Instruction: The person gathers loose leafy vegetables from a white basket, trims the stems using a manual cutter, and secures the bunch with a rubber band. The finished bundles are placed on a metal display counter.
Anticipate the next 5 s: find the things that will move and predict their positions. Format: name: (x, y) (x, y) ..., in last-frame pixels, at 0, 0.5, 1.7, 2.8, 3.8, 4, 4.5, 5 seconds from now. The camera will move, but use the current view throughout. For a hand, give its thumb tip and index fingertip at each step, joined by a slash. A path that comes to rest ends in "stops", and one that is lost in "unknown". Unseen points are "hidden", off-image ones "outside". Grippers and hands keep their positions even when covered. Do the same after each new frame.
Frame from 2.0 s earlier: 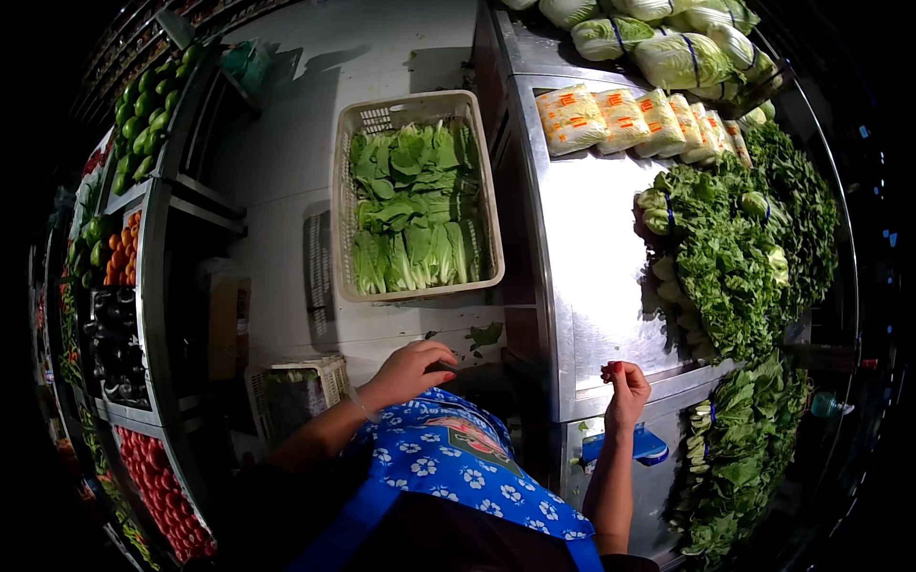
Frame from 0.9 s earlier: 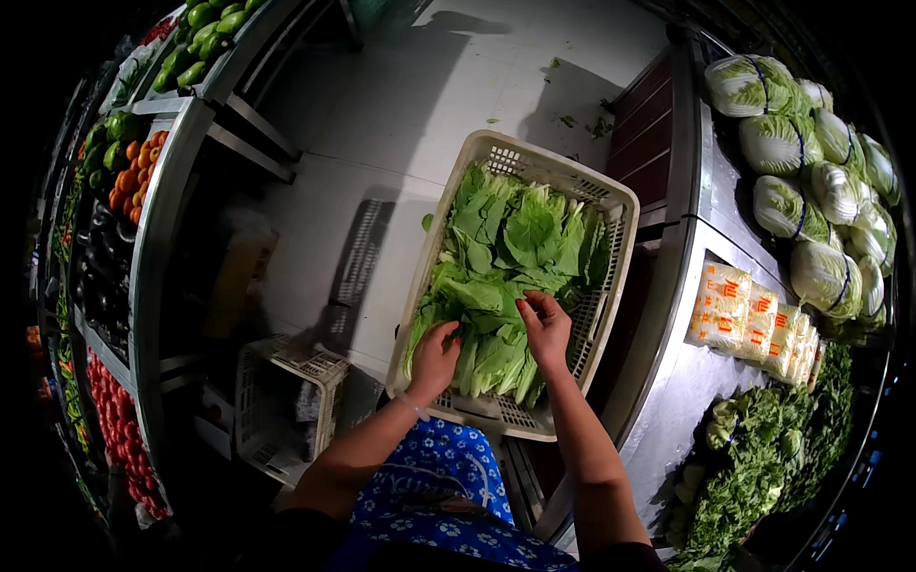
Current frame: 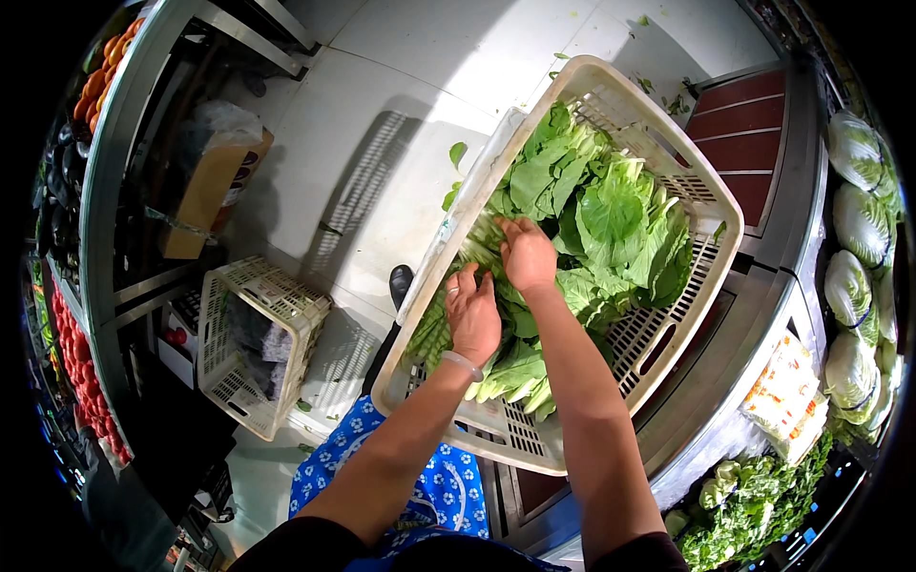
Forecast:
bunch of bok choy: hidden (499, 254) (502, 263) (508, 269) (667, 487) (672, 555) outside (463, 528)
left hand: (485, 294)/(485, 273) (489, 249)/(463, 268) (493, 248)/(465, 264) (508, 281)/(496, 264) (626, 540)/(688, 388) outside/(731, 505) outside/(556, 557) (486, 540)/(496, 528)
right hand: (509, 241)/(503, 226) (516, 244)/(510, 232) (508, 239)/(510, 223) (512, 244)/(519, 237) (579, 568)/(726, 416) outside/(720, 500) (487, 571)/(522, 556) (481, 529)/(491, 518)

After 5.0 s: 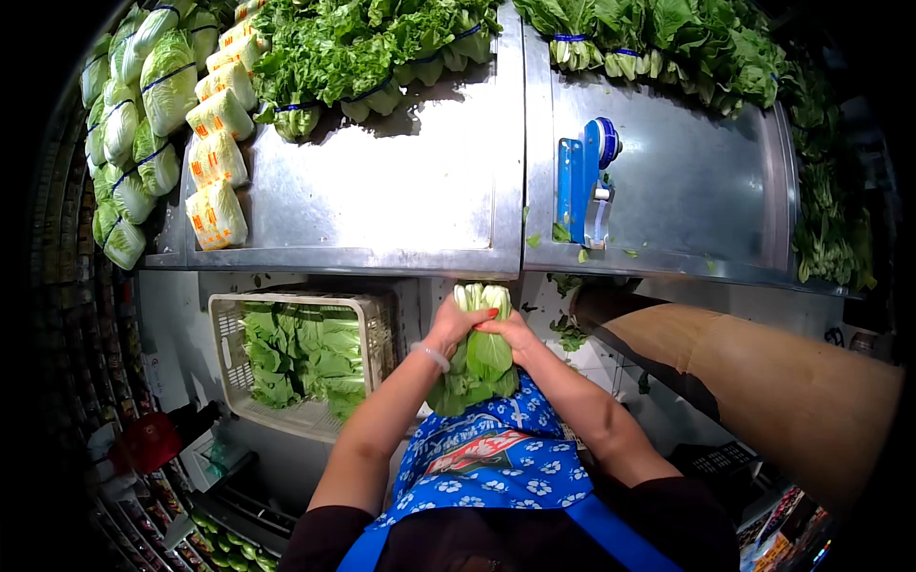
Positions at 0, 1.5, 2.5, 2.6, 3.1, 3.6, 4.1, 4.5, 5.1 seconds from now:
bunch of bok choy: (477, 347) (365, 248) (578, 298) (580, 302) (628, 298) (639, 286) (581, 268) (462, 259) (521, 236)
left hand: (494, 311)/(487, 297) (379, 274)/(347, 131) (557, 340)/(602, 215) (560, 344)/(599, 225) (626, 334)/(645, 268) (641, 290)/(638, 249) (570, 277)/(573, 235) (444, 278)/(448, 248) (510, 243)/(512, 197)
right hand: (478, 324)/(477, 308) (406, 249)/(395, 165) (575, 327)/(617, 231) (577, 326)/(613, 236) (637, 302)/(648, 243) (700, 253)/(660, 205) (675, 239)/(656, 236) (631, 263)/(630, 274) (606, 237)/(609, 244)

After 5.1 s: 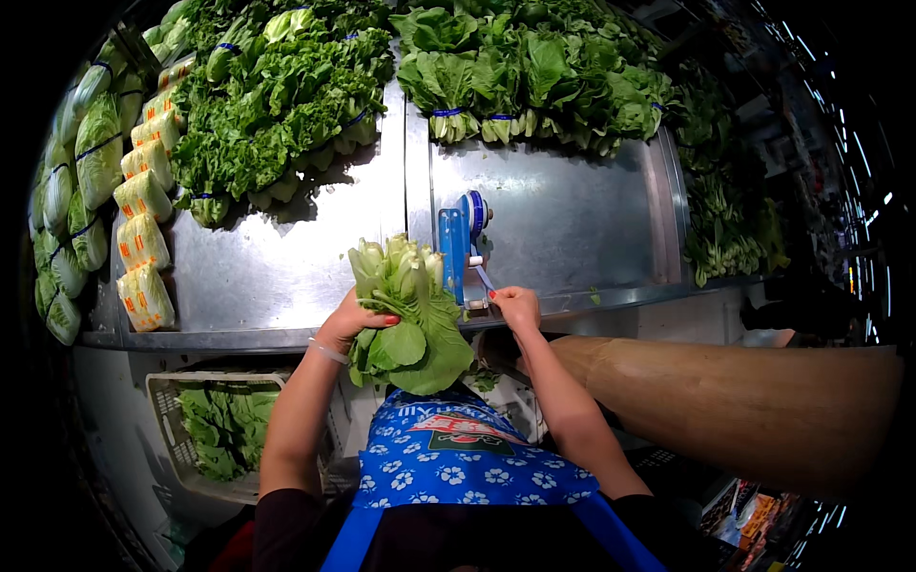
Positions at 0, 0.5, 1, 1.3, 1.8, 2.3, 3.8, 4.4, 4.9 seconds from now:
bunch of bok choy: (406, 312) (459, 280) (466, 307) (466, 292) (483, 412) (482, 426) (408, 296) (443, 306) (449, 317)
strip of blue binding tape: (485, 279) (509, 297) (494, 295) (486, 293) (476, 342) (472, 354) (402, 325) (460, 311) (468, 316)
left hand: (396, 321)/(397, 277) (460, 281)/(468, 252) (483, 283)/(479, 254) (474, 288)/(472, 264) (484, 421)/(484, 400) (474, 438)/(470, 420) (414, 308)/(378, 268) (447, 303)/(443, 251) (425, 302)/(466, 274)
right hand: (491, 294)/(495, 299) (522, 308)/(531, 313) (476, 274)/(480, 275) (565, 266)/(528, 270) (534, 379)/(516, 380) (471, 316)/(472, 316) (416, 388)/(415, 387) (513, 363)/(515, 361) (523, 338)/(528, 336)

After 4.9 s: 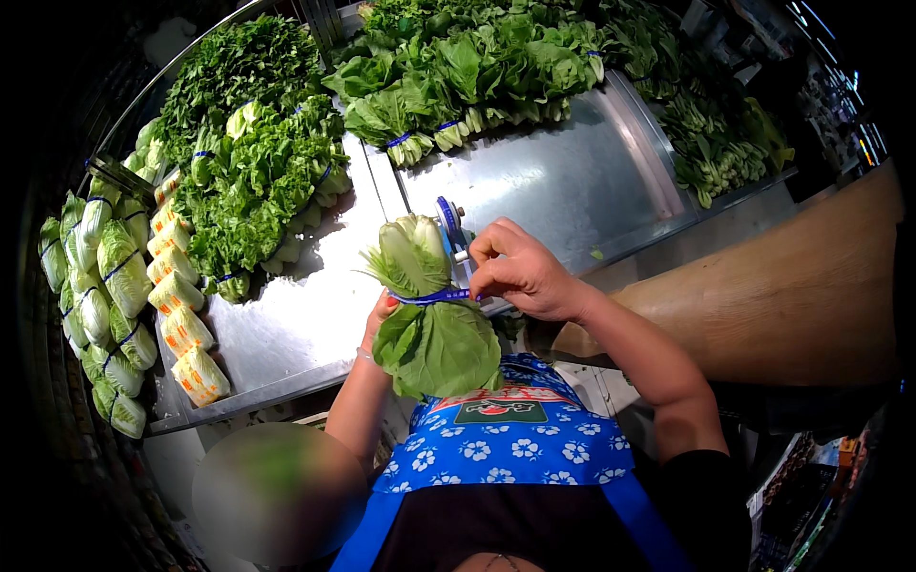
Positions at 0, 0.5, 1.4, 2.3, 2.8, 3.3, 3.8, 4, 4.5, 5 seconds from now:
bunch of bok choy: (428, 306) (419, 311) (491, 301) (446, 248) (508, 198) (636, 142) (602, 78) (577, 89) (574, 88) (556, 57)
strip of blue binding tape: (434, 297) (412, 295) (501, 291) (457, 266) (507, 238) (617, 159) hidden hidden hidden hidden
left hand: (396, 298)/(437, 267) (409, 288)/(448, 258) (487, 284)/(478, 252) (398, 273)/(452, 264) (489, 258)/(469, 215) (519, 186)/(527, 166) (550, 112)/(560, 102) (562, 112)/(572, 103) (548, 158)/(555, 142) (413, 315)/(405, 298)
right hand: (481, 300)/(479, 295) (480, 267)/(466, 268) (526, 285)/(508, 255) (527, 277)/(518, 245) (531, 244)/(509, 233) (621, 169)/(626, 162) (601, 102)/(608, 92) (575, 114)/(584, 102) (578, 112)/(594, 90) (535, 96)/(537, 76)

